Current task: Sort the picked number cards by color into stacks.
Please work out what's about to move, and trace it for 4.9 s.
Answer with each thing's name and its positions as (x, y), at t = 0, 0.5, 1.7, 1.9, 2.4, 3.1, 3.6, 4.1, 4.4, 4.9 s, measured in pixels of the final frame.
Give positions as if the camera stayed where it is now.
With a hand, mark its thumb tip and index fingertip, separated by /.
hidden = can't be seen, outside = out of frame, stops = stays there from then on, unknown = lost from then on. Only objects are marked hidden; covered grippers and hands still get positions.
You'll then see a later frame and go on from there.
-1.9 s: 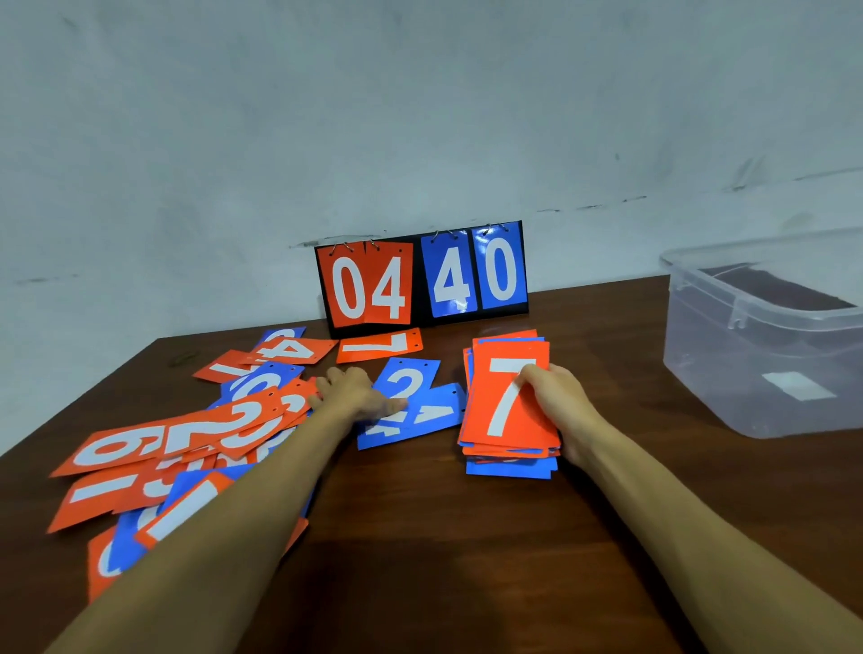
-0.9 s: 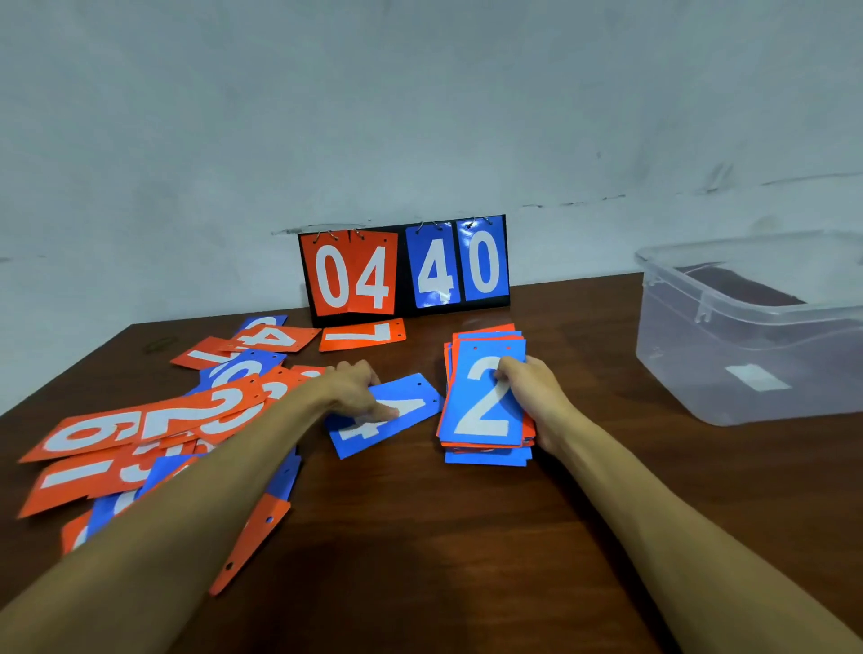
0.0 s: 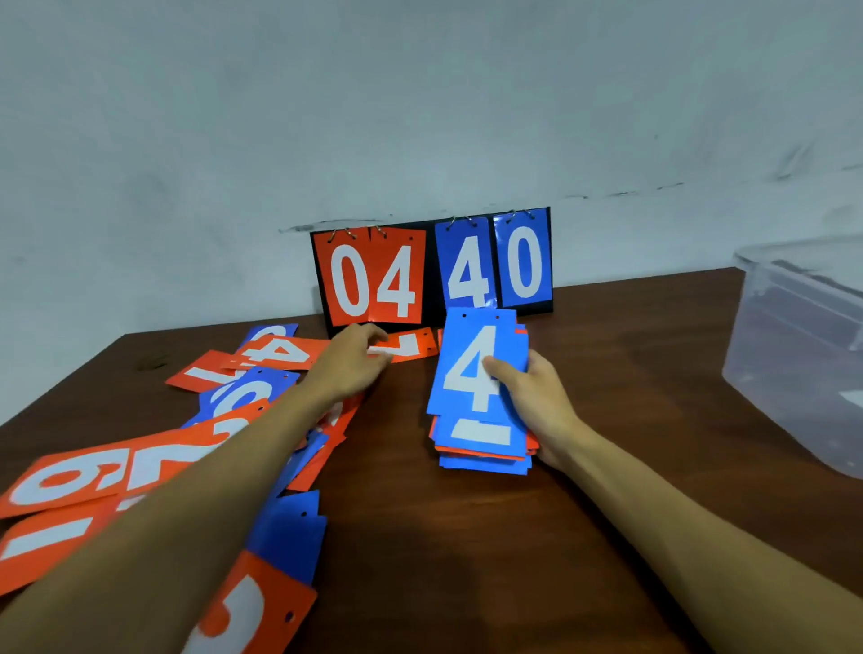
stack of red and blue number cards: (481, 398) (487, 394) (435, 477) (443, 474) (436, 490) (430, 482) (430, 490) (426, 484) (427, 489) (424, 492)
red 7/6 card: (401, 347) (397, 324) (413, 449) (434, 449) hidden hidden hidden hidden hidden hidden
red 2 card: (243, 611) (243, 611) (283, 551) (258, 555) (405, 439) (427, 462) (432, 470) (448, 497) hidden hidden
blue 4 card: (286, 533) (286, 533) (286, 533) (286, 533) (286, 533) (232, 558) (306, 456) (394, 471) (417, 501) (431, 566)
blue 1 card: hidden hidden hidden hidden hidden hidden (237, 578) (232, 549) (245, 543) (382, 485)
left hand: (391, 349)/(385, 332) (378, 312)/(376, 300) (275, 567)/(293, 518) (274, 557)/(297, 502) (349, 426)/(355, 425) (260, 515)/(254, 483) (316, 443)/(309, 429) (247, 503)/(223, 495) (238, 537)/(222, 497) (366, 471)/(350, 452)
right hand: (483, 354)/(488, 352) (492, 357)/(493, 354) (417, 433)/(423, 424) (444, 426)/(435, 430) (408, 426)/(416, 416) (430, 434)/(428, 426) (400, 415)/(408, 426) (404, 447)/(421, 422) (412, 461)/(418, 446) (400, 431)/(409, 427)

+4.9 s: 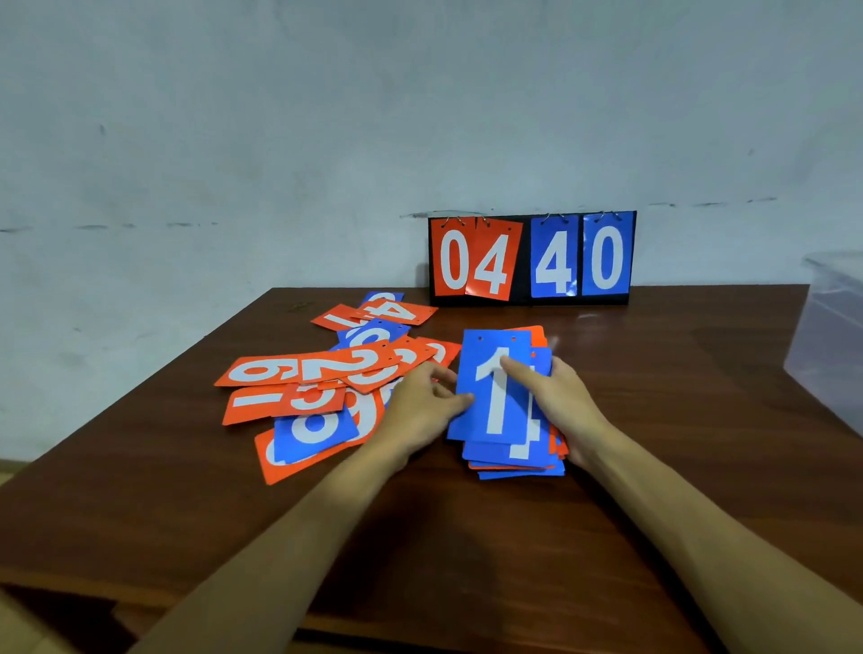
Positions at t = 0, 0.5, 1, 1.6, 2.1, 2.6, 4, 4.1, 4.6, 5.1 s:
stack of red and blue number cards: (514, 407) (488, 388) (486, 395) (494, 389) stops
blue 1 card: (492, 386) (482, 367) (487, 385) hidden hidden hidden hidden hidden hidden hidden
red 2/3 card: (343, 363) (352, 361) (429, 334) (486, 373) (502, 379) hidden hidden hidden hidden hidden
red 6/7 card: hidden (397, 354) (396, 357) (395, 361) (462, 368) (477, 377) hidden hidden hidden hidden
blue 9/8 card: (371, 337) (371, 337) (371, 337) (371, 337) (371, 337) (372, 343) (479, 386) (480, 386) (491, 408) hidden
red 1/0 card: hidden hidden hidden hidden hidden hidden (381, 350) (388, 344) (464, 364) (485, 398)
left hand: (473, 386)/(461, 374) (352, 376)/(347, 341) (412, 335)/(416, 333) (398, 374)/(380, 361) (440, 379)/(435, 364) (378, 366)/(355, 343) (404, 378)/(377, 386) (399, 370)/(380, 378) (427, 355)/(437, 377) (393, 367)/(356, 362)
right hand: (503, 359)/(506, 363) (490, 357)/(487, 354) (501, 366)/(494, 367) (507, 363)/(500, 353) (499, 340)/(489, 347) (494, 360)/(499, 352) (489, 362)/(499, 358) (490, 362)/(499, 358) (493, 345)/(487, 348) (506, 370)/(493, 362)

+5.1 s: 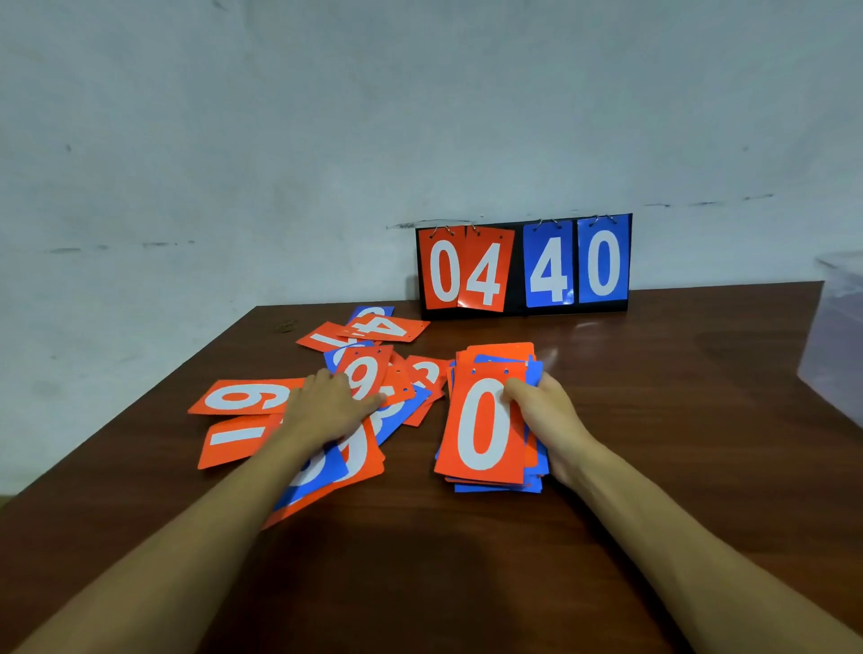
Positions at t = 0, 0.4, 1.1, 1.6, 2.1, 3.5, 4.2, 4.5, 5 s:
stack of red and blue number cards: (492, 418) (490, 419) (487, 418) (490, 419) (487, 418) (452, 424) (456, 429) stops
red 9/8 card: (360, 375) (406, 341) (474, 411) (491, 421) (497, 458) hidden hidden hidden hidden
blue 1/2 card: hidden hidden (378, 380) (420, 352) (475, 400) hidden hidden hidden hidden
red 5 card: hidden hidden hidden hidden (384, 391) (444, 413) (453, 413) stops
red 8 card: hidden hidden hidden hidden hidden (309, 418) (293, 436) (308, 433) (322, 439)
left hand: (384, 391)/(345, 385) (373, 343)/(375, 338) (391, 399)/(363, 381) (388, 353)/(396, 359) (392, 400)/(375, 370) (312, 435)/(313, 408) (359, 427)/(361, 385) (305, 495)/(301, 449) (319, 469)/(308, 426)
right hand: (505, 391)/(491, 384) (498, 389)/(492, 381) (482, 388)/(496, 371) (503, 395)/(492, 388) (486, 383)/(504, 371) (440, 394)/(451, 381) (447, 395)/(450, 379) (453, 395)/(461, 379) (453, 394)/(464, 378)

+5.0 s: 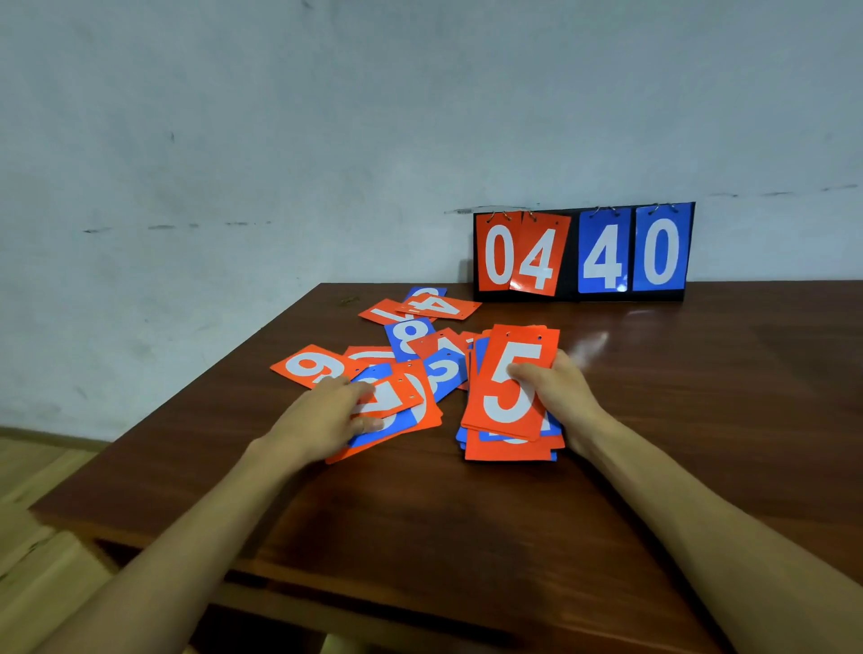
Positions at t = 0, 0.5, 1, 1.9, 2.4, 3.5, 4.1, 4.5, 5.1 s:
red 5 card: (511, 382) (523, 396) hidden hidden hidden hidden hidden hidden hidden
red 8 card: (386, 395) (469, 397) (484, 404) (501, 427) (492, 434) hidden hidden hidden hidden
blue 8 card: (384, 425) (384, 425) (381, 397) (510, 350) (505, 371) hidden hidden hidden hidden
blue 7 card: hidden hidden hidden (430, 383) (424, 395) (502, 389) (502, 390) hidden hidden
blue 7 card: hidden hidden hidden (370, 399) (370, 399) (399, 408) (446, 356) (512, 374) (514, 376)
left hand: (383, 420)/(374, 384) (448, 370)/(450, 371) (400, 416)/(396, 399) (500, 405)/(520, 377) (442, 425)/(436, 389) (423, 432)/(411, 398) (450, 364)/(434, 328) (433, 372)/(409, 366) (439, 407)/(411, 368)
right hand: (507, 362)/(517, 350) (506, 344)/(508, 347) (501, 369)/(516, 354) (521, 328)/(503, 352) (508, 367)/(518, 357) (508, 358)/(520, 359) (512, 356)/(509, 359) (517, 353)/(531, 344) (521, 359)/(527, 350)

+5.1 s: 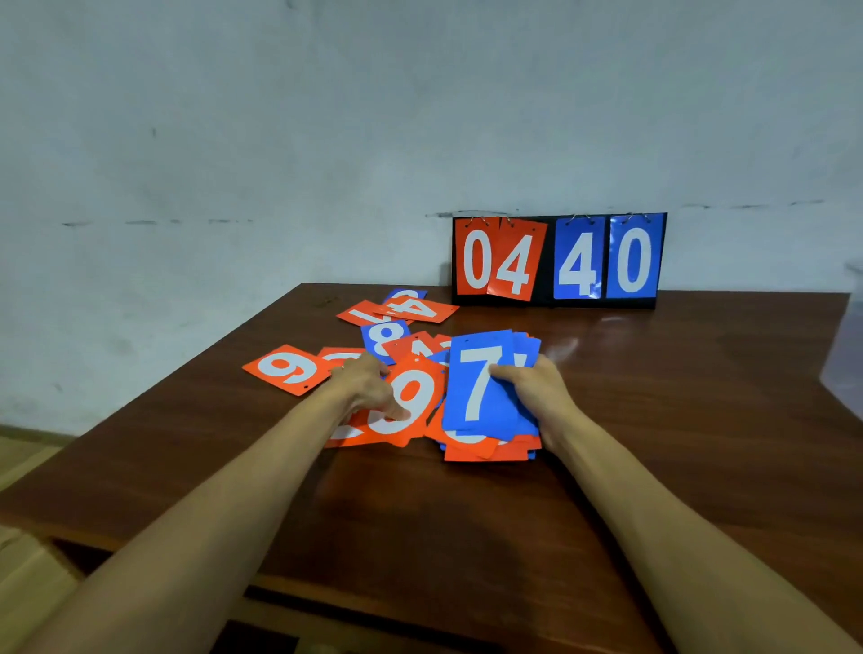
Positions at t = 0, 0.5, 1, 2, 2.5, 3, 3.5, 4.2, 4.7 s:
stack of red and blue number cards: (488, 398) (488, 398) (483, 400) (495, 397) (503, 392) (512, 391) (490, 392) (506, 390) (509, 394)
red 9 card: (405, 399) (375, 337) (471, 388) (489, 389) hidden hidden hidden hidden hidden
red 6 card: (349, 430) (349, 430) (366, 407) (375, 354) (479, 372) (499, 373) hidden hidden hidden
blue 3 card: (418, 377) (418, 377) (418, 377) (418, 377) (420, 379) (413, 364) (472, 362) (501, 362) (532, 360)
red 4 card: (415, 348) (415, 348) (415, 348) (415, 348) (415, 348) (415, 348) (415, 348) (420, 342) (498, 354)
left hand: (407, 411)/(382, 371) (363, 332)/(350, 316) (381, 381)/(373, 350) (369, 354)/(379, 334) (442, 347)/(440, 349) (411, 360)/(394, 346) (453, 358)/(451, 348) (407, 341)/(411, 318) (453, 386)/(471, 354)
right hand: (488, 364)/(496, 355) (492, 363)/(496, 356) (472, 373)/(492, 358) (499, 370)/(494, 359) (498, 356)/(509, 346) (517, 354)/(524, 344) (481, 355)/(506, 346) (507, 355)/(520, 349) (514, 345)/(520, 342)

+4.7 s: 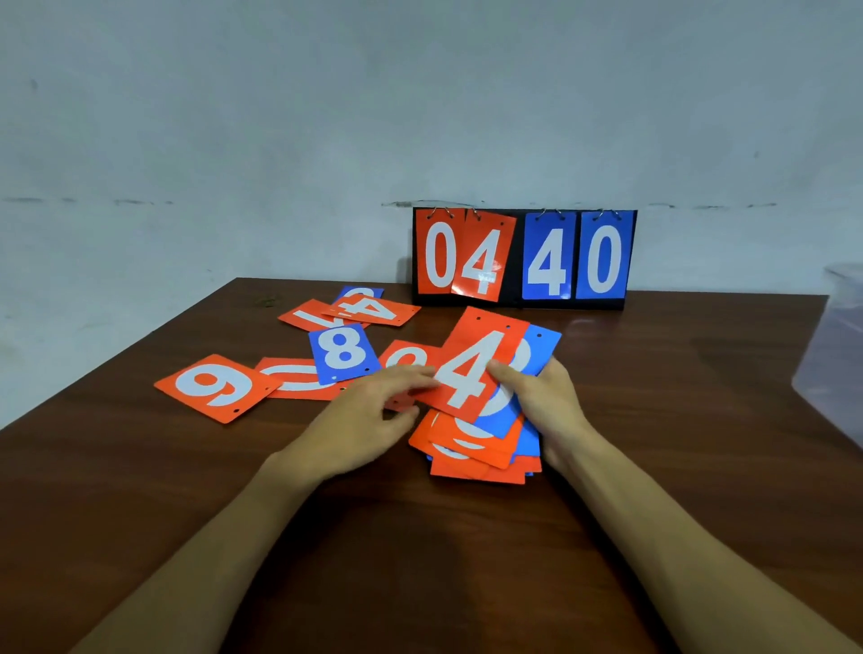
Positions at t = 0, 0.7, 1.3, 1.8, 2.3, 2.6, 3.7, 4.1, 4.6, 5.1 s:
stack of red and blue number cards: (485, 411) (501, 408) (460, 439) (479, 415) (478, 425) (464, 410) (470, 418) (459, 418) (387, 439) (419, 428)
blue 3 card: (519, 378) (542, 353) hidden hidden hidden hidden hidden hidden hidden hidden
red 4 card: (471, 364) (492, 384) (478, 396) hidden hidden hidden hidden hidden hidden hidden
red 9/7 card: (406, 364) (363, 355) (429, 418) (470, 399) (478, 439) hidden hidden hidden hidden hidden
blue 8 card: (344, 352) (344, 352) (344, 352) (345, 355) (490, 372) (470, 375) (470, 382) (465, 390) (411, 393) (449, 394)
red 0 card: (295, 378) (295, 378) (295, 378) (295, 378) (295, 378) (296, 379) (334, 433) (338, 365) (327, 415) (381, 406)
left hand: (421, 404)/(441, 366) (296, 321)/(314, 294) (392, 348)/(388, 309) (362, 363)/(361, 354) (454, 415)/(468, 394) (362, 396)/(362, 347) (366, 429)/(326, 402) (355, 339)/(350, 338) (352, 365)/(329, 360) (286, 399)/(244, 376)
right hand: (491, 355)/(496, 350) (509, 371)/(502, 365) (442, 401)/(443, 384) (484, 379)/(479, 367) (501, 329)/(468, 359) (464, 373)/(466, 367) (460, 374)/(465, 367) (454, 385)/(457, 374) (379, 367)/(382, 369) (419, 376)/(416, 373)

